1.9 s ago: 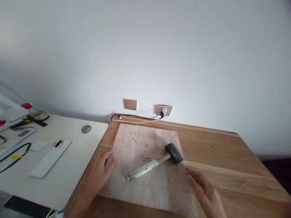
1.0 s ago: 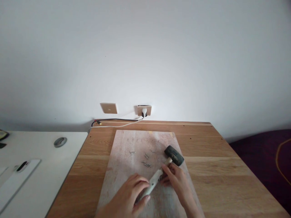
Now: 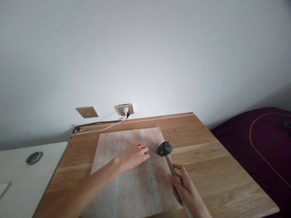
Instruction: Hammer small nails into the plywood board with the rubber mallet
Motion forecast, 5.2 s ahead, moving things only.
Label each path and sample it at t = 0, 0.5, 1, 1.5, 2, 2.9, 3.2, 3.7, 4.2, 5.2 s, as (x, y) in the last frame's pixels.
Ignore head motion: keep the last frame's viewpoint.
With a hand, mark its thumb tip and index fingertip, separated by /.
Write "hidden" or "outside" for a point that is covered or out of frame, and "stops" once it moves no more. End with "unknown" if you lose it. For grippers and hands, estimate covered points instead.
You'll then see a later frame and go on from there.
rubber mallet with black head: (172, 168) (170, 169) (171, 168) (164, 150) (163, 150) (168, 153) (167, 152) (168, 154) (168, 155) (158, 149)
small metal nail: hidden hidden hidden hidden hidden (139, 146) (141, 143) (145, 139) (145, 136) (144, 135)
left hand: (143, 155)/(143, 160) (150, 138)/(153, 138) (150, 138)/(152, 139) (150, 138)/(153, 132) (145, 139)/(148, 136) (133, 144)/(137, 144) (139, 147)/(142, 146) (141, 142)/(144, 143) (142, 138)/(145, 138) (144, 139)/(144, 139)
right hand: (169, 172)/(169, 169) (167, 174)/(166, 168) (168, 171)/(167, 167) (159, 151)/(158, 150) (158, 151)/(157, 150) (163, 153)/(164, 158) (162, 153)/(163, 157) (163, 155)/(163, 160) (163, 156)/(164, 161) (152, 150)/(153, 154)

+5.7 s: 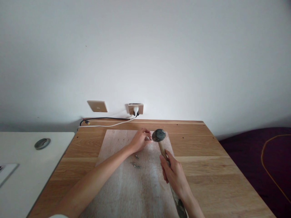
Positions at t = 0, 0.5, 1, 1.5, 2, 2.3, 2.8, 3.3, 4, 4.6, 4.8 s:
rubber mallet with black head: (164, 154) (164, 155) (164, 155) (162, 154) (159, 156) (159, 156) (172, 158) (170, 158) (158, 154) (155, 154) (155, 155)
small metal nail: hidden hidden hidden hidden (137, 158) (137, 157) (145, 138) (147, 139) (146, 139) hidden hidden
left hand: (152, 142)/(151, 141) (151, 142)/(152, 140) (151, 142)/(151, 141) (150, 141)/(151, 141) (134, 156)/(136, 157) (135, 157)/(136, 159) (142, 140)/(145, 141) (143, 141)/(146, 142) (144, 141)/(144, 141) (136, 143)/(138, 142) (136, 159)/(137, 160)
right hand: (160, 155)/(159, 157) (160, 156)/(158, 158) (160, 155)/(159, 157) (159, 155)/(157, 152) (156, 157)/(155, 155) (156, 157)/(155, 157) (168, 158)/(166, 163) (165, 159)/(165, 164) (154, 155)/(153, 155) (151, 156)/(150, 153) (151, 156)/(151, 155)

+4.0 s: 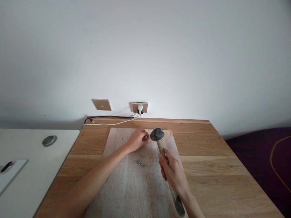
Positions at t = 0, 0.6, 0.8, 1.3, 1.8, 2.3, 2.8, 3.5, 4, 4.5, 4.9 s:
rubber mallet with black head: (162, 153) (160, 153) (160, 153) (165, 155) (163, 155) (158, 153) (156, 152) (153, 153) (156, 155) (154, 154) (148, 151)
left hand: (148, 140)/(148, 140) (140, 141)/(142, 140) (140, 158)/(141, 159) (141, 139)/(144, 139) (141, 139)/(143, 140) (140, 139)/(145, 137) (141, 140)/(144, 136) (137, 161)/(137, 163) (135, 140)/(138, 140) (136, 139)/(139, 140) (133, 139)/(139, 133)
right hand: (159, 154)/(158, 154) (156, 155)/(154, 152) (156, 155)/(155, 154) (161, 155)/(161, 159) (159, 156)/(159, 160) (154, 154)/(153, 153) (152, 153)/(151, 153) (149, 155)/(148, 154) (152, 157)/(151, 156) (150, 156)/(149, 156) (145, 153)/(143, 151)

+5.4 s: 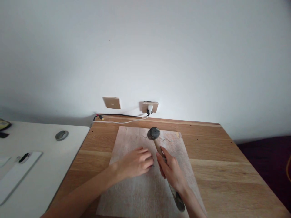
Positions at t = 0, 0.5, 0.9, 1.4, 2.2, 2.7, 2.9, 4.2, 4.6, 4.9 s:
rubber mallet with black head: (160, 151) (165, 154) (165, 154) (163, 154) (156, 151) (151, 150) (151, 149) (158, 151) (150, 150) (146, 148)
small metal nail: hidden (153, 159) (140, 136) (142, 137) (142, 136) (139, 136) hidden hidden hidden hidden
left hand: (150, 166)/(148, 165) (150, 160)/(152, 161) (138, 137)/(141, 137) (138, 138)/(142, 138) (138, 138)/(143, 134) (136, 138)/(141, 131) (135, 139)/(136, 137) (136, 137)/(138, 141) (134, 138)/(137, 136) (132, 138)/(138, 130)
right hand: (156, 152)/(154, 151) (162, 154)/(160, 156) (162, 155)/(161, 157) (160, 155)/(158, 157) (153, 153)/(151, 151) (148, 152)/(146, 150) (148, 152)/(146, 149) (154, 153)/(153, 152) (147, 152)/(145, 150) (143, 152)/(141, 149)

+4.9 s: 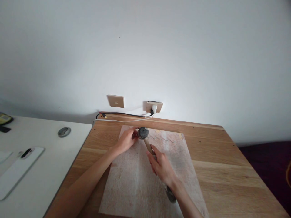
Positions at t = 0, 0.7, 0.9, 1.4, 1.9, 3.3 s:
rubber mallet with black head: (150, 148) (167, 147) (166, 149) (163, 149) (158, 149) (162, 173)
small metal nail: hidden hidden hidden (157, 170) (135, 135) (134, 135)
left hand: (135, 137)/(142, 129) (157, 169)/(155, 173) (153, 167)/(151, 168) (153, 172)/(151, 173) (132, 136)/(135, 136) (133, 138)/(135, 131)
right hand: (147, 152)/(145, 149) (163, 148)/(165, 153) (162, 150)/(163, 156) (158, 150)/(159, 154) (153, 150)/(155, 155) (161, 170)/(156, 175)

